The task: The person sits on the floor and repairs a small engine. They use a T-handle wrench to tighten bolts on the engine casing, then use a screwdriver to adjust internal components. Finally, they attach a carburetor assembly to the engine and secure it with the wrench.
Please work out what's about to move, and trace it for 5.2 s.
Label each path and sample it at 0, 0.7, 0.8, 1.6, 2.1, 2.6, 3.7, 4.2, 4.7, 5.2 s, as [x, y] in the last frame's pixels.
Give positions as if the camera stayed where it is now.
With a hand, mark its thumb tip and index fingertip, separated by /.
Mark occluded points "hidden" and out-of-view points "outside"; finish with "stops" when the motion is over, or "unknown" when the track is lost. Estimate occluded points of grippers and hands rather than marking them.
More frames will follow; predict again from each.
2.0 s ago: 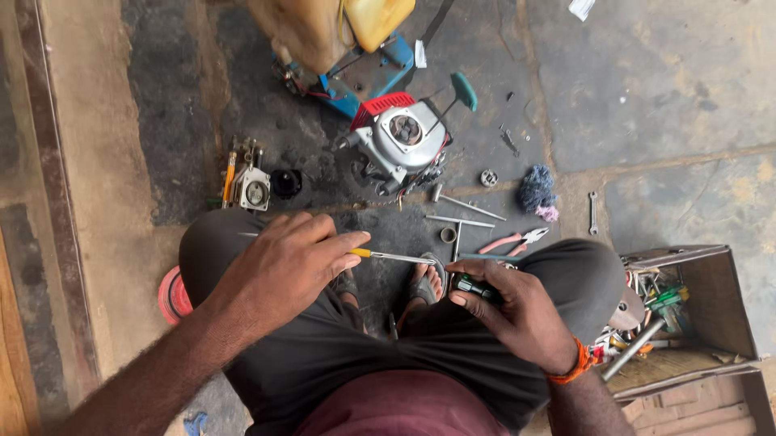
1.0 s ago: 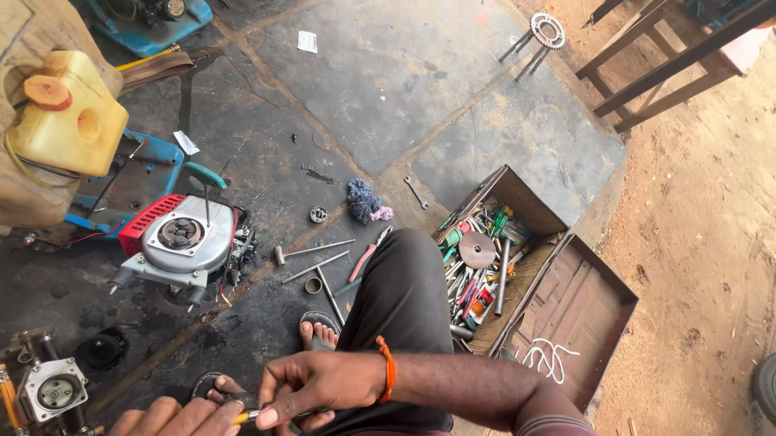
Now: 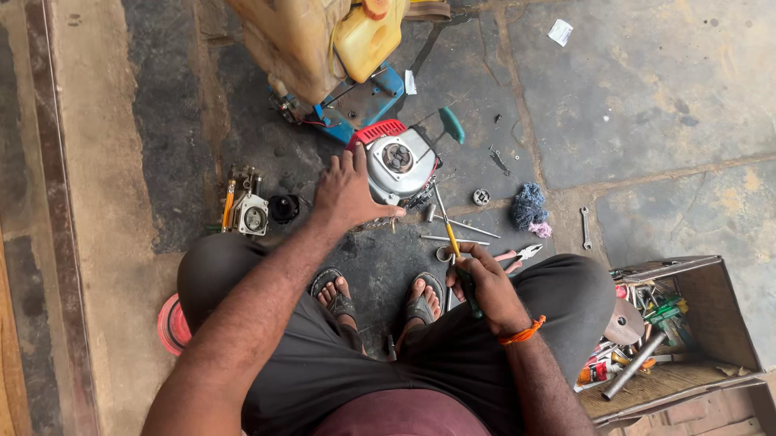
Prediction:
screwdriver with green handle and yellow sleeve: [455, 246] [432, 204] [431, 205] [418, 193] [418, 188] [445, 163] [442, 169] [437, 173] [431, 151] [443, 168]
small silver engine with red cover: [395, 163] [388, 167] [385, 165] [383, 156] [380, 153] [385, 151] [390, 154] [395, 158] [385, 155] [389, 155]
left hand: [401, 213]/[354, 149] [386, 168]/[362, 189] [385, 167]/[358, 182] [428, 200]/[355, 157] [427, 201]/[354, 156] [417, 201]/[358, 149] [408, 213]/[362, 148] [413, 213]/[364, 145] [400, 213]/[357, 145] [400, 211]/[360, 143]
right hand: [462, 259]/[447, 257] [429, 211]/[432, 196] [428, 212]/[432, 196] [415, 200]/[420, 189] [418, 196]/[423, 185] [451, 175]/[444, 153] [440, 177]/[449, 172] [427, 167]/[438, 169] [423, 158]/[439, 152] [419, 169]/[435, 151]

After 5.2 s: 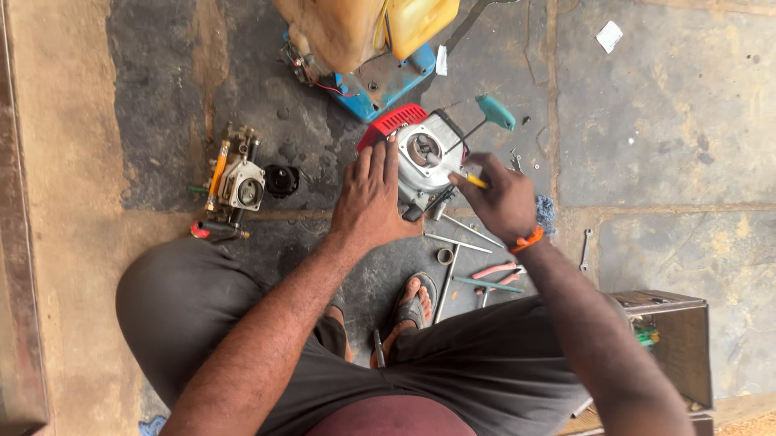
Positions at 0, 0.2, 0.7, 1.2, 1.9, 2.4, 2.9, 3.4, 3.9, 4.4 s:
screwdriver with green handle and yellow sleeve: [477, 182] [457, 161] [447, 145] [447, 146] [446, 151] [447, 152] [447, 150] [443, 149] [508, 143] [532, 147]
teal T-handle wrench: [489, 117] [489, 117] [489, 117] [489, 117] [489, 117] [489, 117] [489, 117] [489, 117] [489, 112] [540, 136]
left hand: [420, 220]/[388, 137] [420, 221]/[388, 137] [424, 219]/[390, 136] [426, 219]/[389, 134] [425, 218]/[392, 134] [426, 217]/[392, 133] [423, 218]/[391, 133] [424, 219]/[389, 132] [422, 219]/[390, 135] [438, 219]/[384, 148]
right hand: [450, 178]/[471, 159] [426, 169]/[455, 139] [416, 156]/[441, 142] [416, 155]/[441, 144] [416, 156]/[444, 137] [416, 157]/[443, 136] [417, 157]/[445, 135] [415, 156]/[443, 137] [467, 134]/[482, 130] [508, 148]/[507, 156]

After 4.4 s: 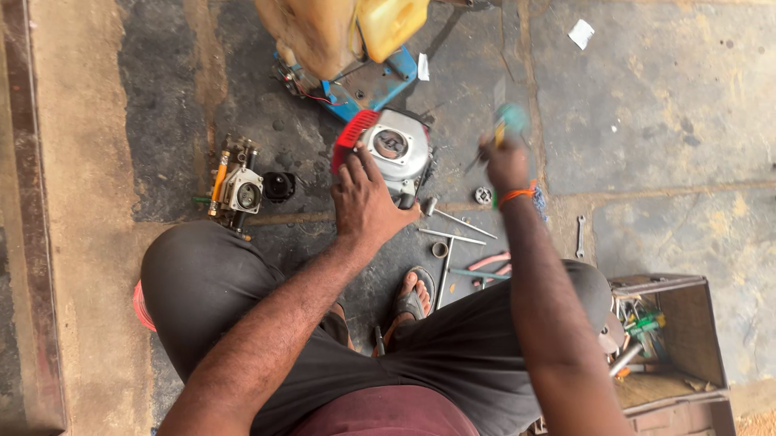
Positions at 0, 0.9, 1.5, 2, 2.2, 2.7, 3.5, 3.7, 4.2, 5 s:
screwdriver with green handle and yellow sleeve: [498, 136] [444, 269] stops
small silver engine with red cover: [388, 153] [380, 172] stops
teal T-handle wrench: [506, 126] [449, 234] stops
metal carburetor/pump assembly with yellow cap and hoses: [236, 184] [236, 184] [236, 184] [244, 187] [242, 188] [229, 181] [354, 203] [385, 208] [473, 263] [419, 150]
left hand: [416, 208]/[358, 146] [386, 166]/[319, 116] [202, 215]/[194, 223] [236, 210]/[238, 216] [239, 210]/[238, 218] [231, 203]/[233, 207] [337, 291]/[314, 254] [401, 318]/[377, 285] [417, 361]/[431, 276] [410, 231]/[379, 115]
right hand: [480, 141]/[481, 150] [493, 177]/[484, 174] [566, 263]/[565, 259] [587, 247]/[593, 246] [592, 241]/[600, 238] [572, 225]/[584, 218] [368, 269]/[419, 195] [443, 239]/[455, 192] [552, 207]/[486, 202] [606, 73]/[475, 95]

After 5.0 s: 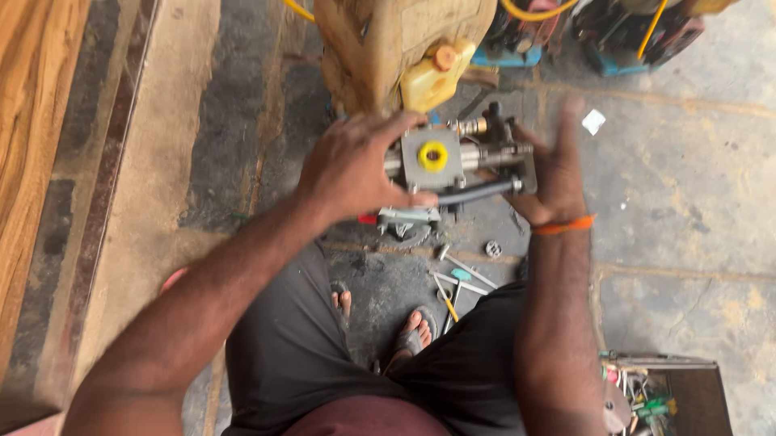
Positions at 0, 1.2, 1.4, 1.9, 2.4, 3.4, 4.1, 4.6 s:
metal carburetor/pump assembly with yellow cap and hoses: [443, 160] [426, 142] [425, 145] [420, 145] [420, 138] [414, 137] [404, 133] [420, 142]
left hand: [429, 210]/[417, 120] [416, 161]/[415, 112] [418, 166]/[414, 114] [432, 157]/[409, 120] [433, 149]/[406, 116] [424, 149]/[405, 124] [411, 146]/[398, 109] [422, 151]/[399, 116]
right hand: [580, 107]/[488, 121] [484, 125]/[456, 134] [480, 127]/[456, 137] [504, 159]/[491, 169] [434, 204]/[438, 204] [429, 205]/[437, 203] [385, 279]/[399, 273] [338, 287]/[337, 269]

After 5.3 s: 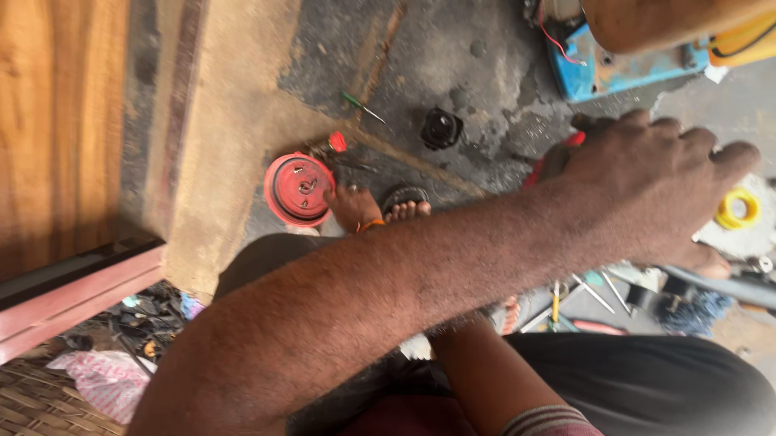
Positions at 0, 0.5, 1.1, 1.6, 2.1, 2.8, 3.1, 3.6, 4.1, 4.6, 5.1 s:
metal carburetor/pump assembly with yellow cap and hoses: [727, 224] [749, 250] [744, 230] [762, 203] outside [744, 189] [756, 195] [755, 189] [749, 190] stops
round red plastic lid: [299, 189] [394, 175] [407, 156] stops
left hand: [716, 270]/[716, 156] [735, 293]/[748, 168] [735, 272]/[732, 159] [748, 248]/[753, 127] [774, 245]/[767, 138] [754, 230]/[749, 134] [768, 236]/[751, 141] [759, 227]/[727, 139] [758, 233]/[762, 133] [748, 237]/[741, 136] [745, 232]/[741, 124]
right hand: [338, 210]/[328, 195] [412, 202]/[428, 178] [398, 172]/[397, 157] [457, 258]/[451, 243] [736, 323]/[724, 294] [708, 252]/[716, 243] [700, 250]/[711, 242] [703, 242]/[720, 242] [697, 244]/[711, 237] [692, 247]/[705, 245] [697, 242]/[710, 237]

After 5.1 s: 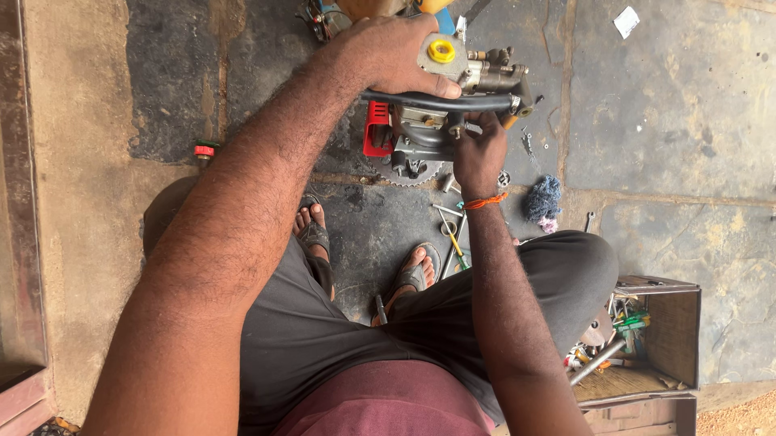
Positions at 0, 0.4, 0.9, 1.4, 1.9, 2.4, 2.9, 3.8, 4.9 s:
metal carburetor/pump assembly with yellow cap and hoses: [441, 70] [440, 74] [430, 64] [419, 67] [417, 70] [422, 59] [417, 60] stops
left hand: [451, 96]/[420, 35] [465, 26]/[434, 42] outside [273, 171]/[262, 173] [268, 178]/[264, 175] [368, 114]/[363, 108] [403, 116]/[394, 110] [406, 126]/[393, 117] [404, 123]/[384, 100]
right hand: [452, 122]/[458, 116] [486, 77]/[500, 54] [422, 87]/[429, 28] [417, 91]/[425, 22] [409, 96]/[422, 22] [419, 88]/[430, 16] [414, 88]/[435, 30] [416, 94]/[431, 23] [415, 94]/[433, 21]

